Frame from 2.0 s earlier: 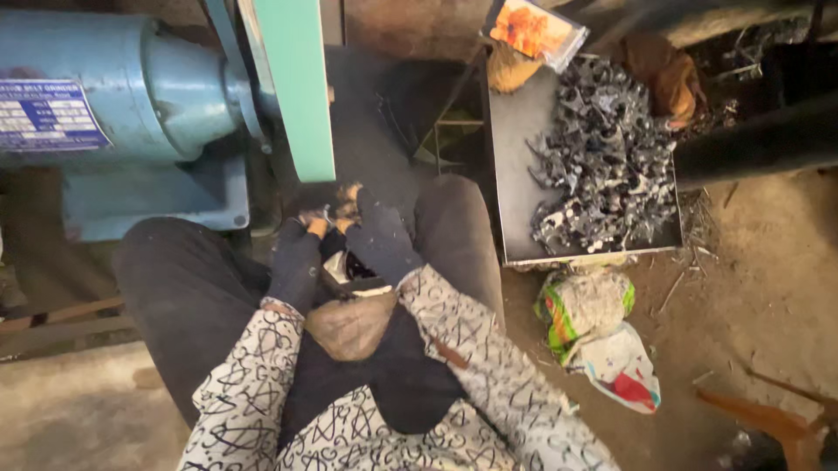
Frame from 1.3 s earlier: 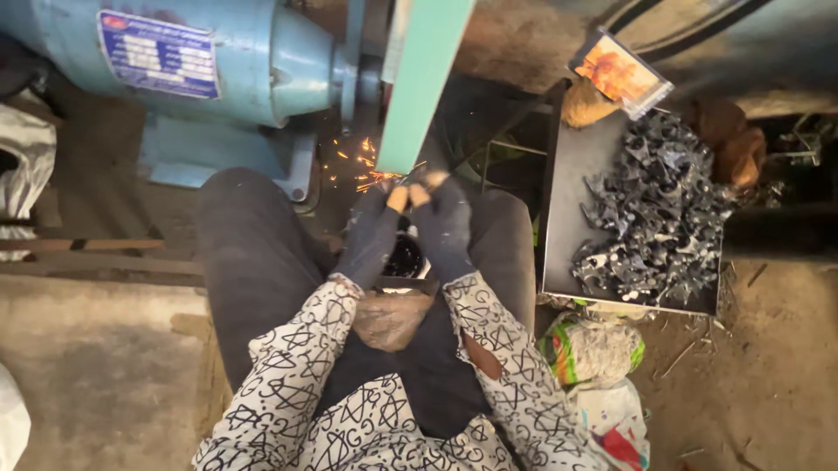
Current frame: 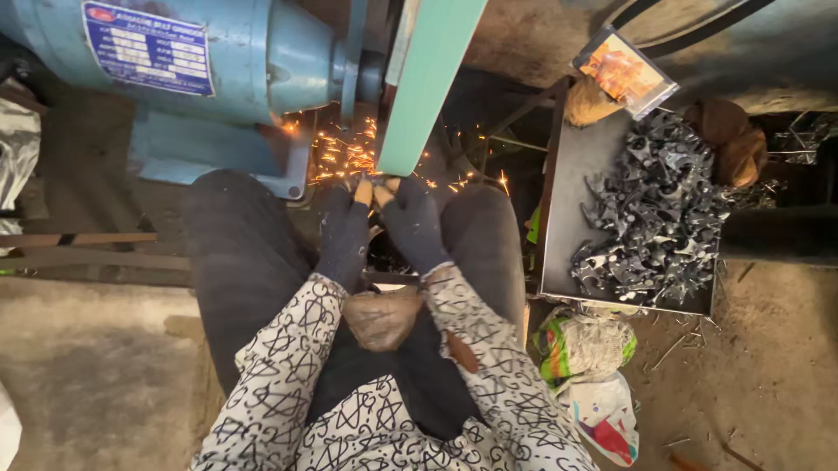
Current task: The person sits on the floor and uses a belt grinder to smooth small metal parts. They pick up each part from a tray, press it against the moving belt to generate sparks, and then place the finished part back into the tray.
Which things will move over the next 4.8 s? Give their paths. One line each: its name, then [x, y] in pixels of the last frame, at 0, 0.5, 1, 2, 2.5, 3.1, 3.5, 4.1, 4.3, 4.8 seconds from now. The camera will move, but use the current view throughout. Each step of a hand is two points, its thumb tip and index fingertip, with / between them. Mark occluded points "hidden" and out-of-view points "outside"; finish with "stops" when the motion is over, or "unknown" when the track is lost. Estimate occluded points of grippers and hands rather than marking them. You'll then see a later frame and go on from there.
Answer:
small dark metal part: [376, 178] [404, 187] [394, 179] [396, 197] [387, 200] [394, 179] [393, 181] [414, 225] [413, 224] hidden
left hand: [366, 181]/[369, 191] [410, 184]/[417, 198] [392, 188]/[396, 189] [396, 209]/[395, 206] [392, 209]/[395, 214] [378, 178]/[402, 181] [389, 187]/[384, 189] [404, 243]/[384, 212] [407, 240]/[395, 201] [435, 262]/[422, 221]
right hand: [379, 193]/[386, 181] [410, 199]/[403, 208] [393, 189]/[387, 185] [388, 224]/[380, 195] [383, 239]/[385, 204] [389, 184]/[384, 185] [399, 193]/[393, 188] [414, 230]/[417, 212] [414, 229]/[421, 218] [569, 170]/[594, 158]

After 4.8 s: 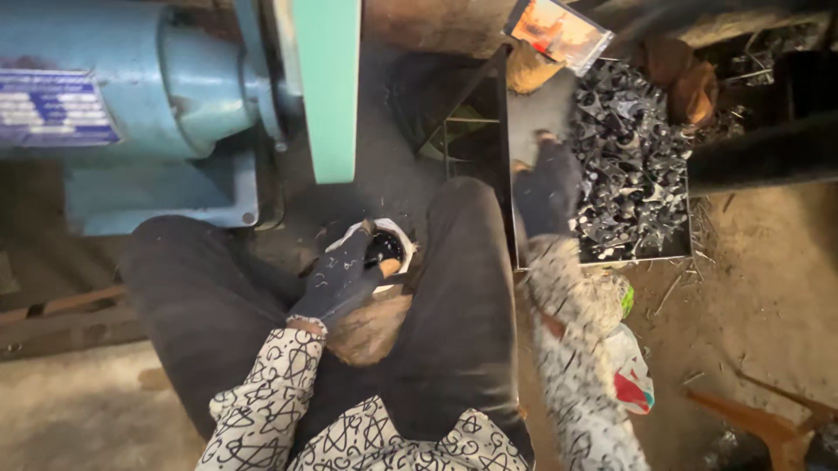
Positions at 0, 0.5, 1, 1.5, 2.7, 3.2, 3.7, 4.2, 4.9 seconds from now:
small dark metal part: hidden hidden hidden [411, 250] [468, 300] [373, 237] [384, 211] [393, 203] [341, 231]
left hand: [395, 264]/[376, 225] [402, 263]/[390, 234] [346, 235]/[416, 242] [399, 320]/[452, 296] [352, 405]/[393, 329] [344, 266]/[343, 243] [344, 226]/[345, 211] [332, 209]/[336, 203] [332, 228]/[343, 222]
right hand: [513, 143]/[536, 126] [545, 140]/[562, 129] [546, 158]/[562, 145] [430, 260]/[418, 236] [485, 299]/[488, 270] [378, 247]/[374, 220] [385, 204]/[384, 189] [394, 194]/[395, 181] [350, 245]/[353, 222]

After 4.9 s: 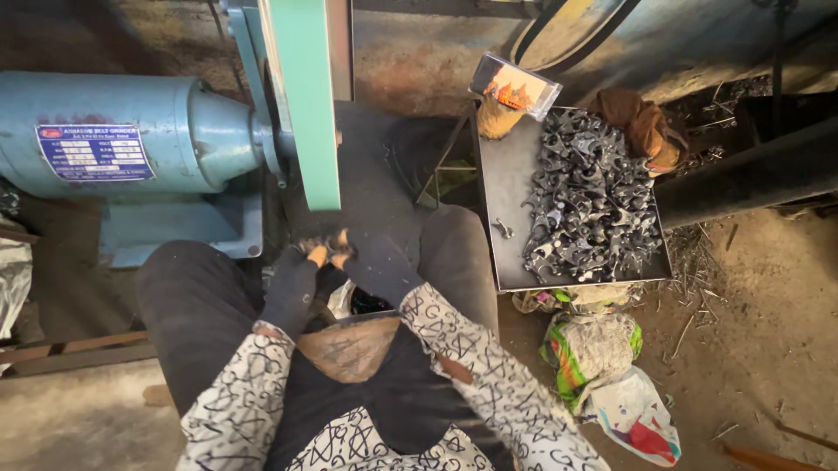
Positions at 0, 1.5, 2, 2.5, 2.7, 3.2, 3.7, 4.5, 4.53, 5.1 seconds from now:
small dark metal part: [329, 249] [343, 209] [343, 222] [312, 217] [311, 215] [321, 220] [329, 229] [322, 214] stops
left hand: [321, 246]/[331, 243] [339, 220]/[343, 224] [333, 230]/[336, 222] [301, 221]/[309, 219] [300, 217]/[305, 217] [311, 217]/[328, 220] [335, 226]/[343, 230] [323, 219]/[326, 220] [322, 218]/[325, 219] [313, 223]/[315, 223]
right hand: [335, 259]/[338, 240] [350, 207]/[348, 193] [347, 226]/[344, 219] [316, 227]/[309, 226] [314, 225]/[312, 222] [326, 230]/[334, 221] [340, 235]/[339, 244] [324, 225]/[318, 227] stops

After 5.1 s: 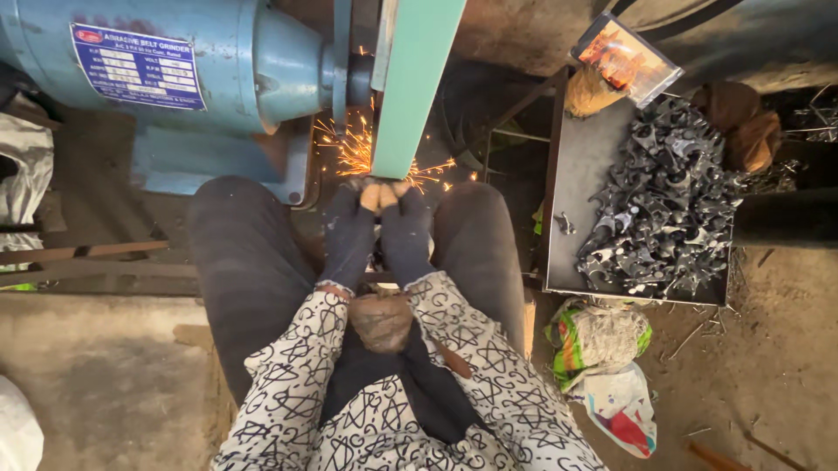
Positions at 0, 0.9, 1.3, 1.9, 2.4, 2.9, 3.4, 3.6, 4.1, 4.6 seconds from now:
small dark metal part: [380, 182] [388, 192] [388, 211] [392, 194] hidden hidden hidden hidden hidden hidden
small dark metal part: [564, 224] [564, 224] [564, 224] [564, 224] [494, 215] [418, 206] [397, 194] [404, 186] [405, 188] [374, 182]
left hand: [372, 190]/[373, 189] [374, 199]/[387, 192] [375, 205]/[400, 203] [381, 196]/[391, 197] [417, 225]/[402, 207] [409, 203]/[418, 197] [392, 202]/[401, 202] [396, 196]/[401, 193] [393, 204]/[392, 196] [365, 180]/[363, 186]
right hand: [383, 192]/[380, 189] [384, 208]/[373, 186] [375, 234]/[375, 194] [389, 216]/[383, 191] [522, 190]/[537, 169] [427, 204]/[435, 193] [399, 203]/[391, 205] [407, 194]/[405, 189] [412, 191]/[414, 182] [376, 193]/[371, 189]

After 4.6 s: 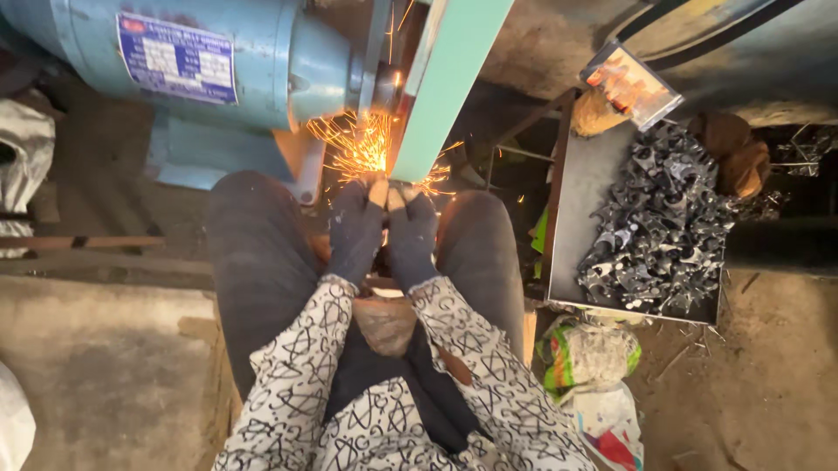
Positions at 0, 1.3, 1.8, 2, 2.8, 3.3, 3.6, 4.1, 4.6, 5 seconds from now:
small dark metal part: [390, 184] [407, 186] [406, 183] [397, 187] [406, 190] [409, 212] [406, 188] [407, 188] hidden hidden
left hand: [383, 181]/[379, 187] [406, 190]/[409, 194] [395, 190]/[396, 188] [382, 190]/[388, 193] [389, 196]/[405, 191] [395, 205]/[418, 212] [397, 181]/[426, 195] [397, 191]/[392, 190] [441, 245]/[422, 229] [444, 249]/[430, 237]
right hand: [394, 195]/[388, 191] [407, 200]/[399, 197] [404, 193]/[400, 193] [393, 194]/[390, 188] [404, 204]/[391, 188] [409, 209]/[390, 193] [406, 204]/[406, 201] [407, 201]/[402, 195] [602, 203]/[613, 184] [573, 206]/[592, 190]

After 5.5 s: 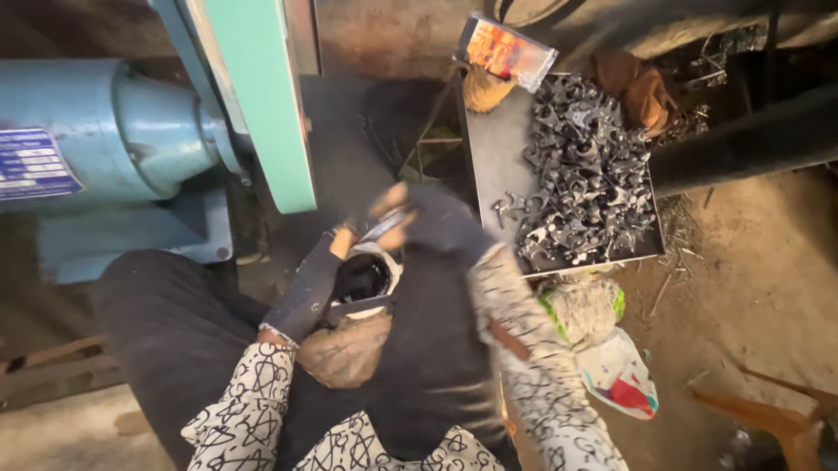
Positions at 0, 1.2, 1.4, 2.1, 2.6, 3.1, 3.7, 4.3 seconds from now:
small dark metal part: [386, 224] [311, 222] [321, 214] [285, 220] [294, 225] [313, 218] [296, 229] [296, 221]
left hand: [351, 237]/[361, 234] [300, 232]/[312, 226] [313, 226]/[315, 226] [273, 226]/[278, 219] [279, 232]/[295, 240] [317, 221]/[328, 226] [304, 232]/[314, 231] [294, 225]/[307, 220]
right hand: [398, 235]/[384, 212] [316, 232]/[311, 233] [327, 212]/[325, 201] [288, 228]/[283, 223] [302, 238]/[306, 229] [328, 225]/[325, 230] [304, 237]/[296, 238] [300, 226]/[288, 220]

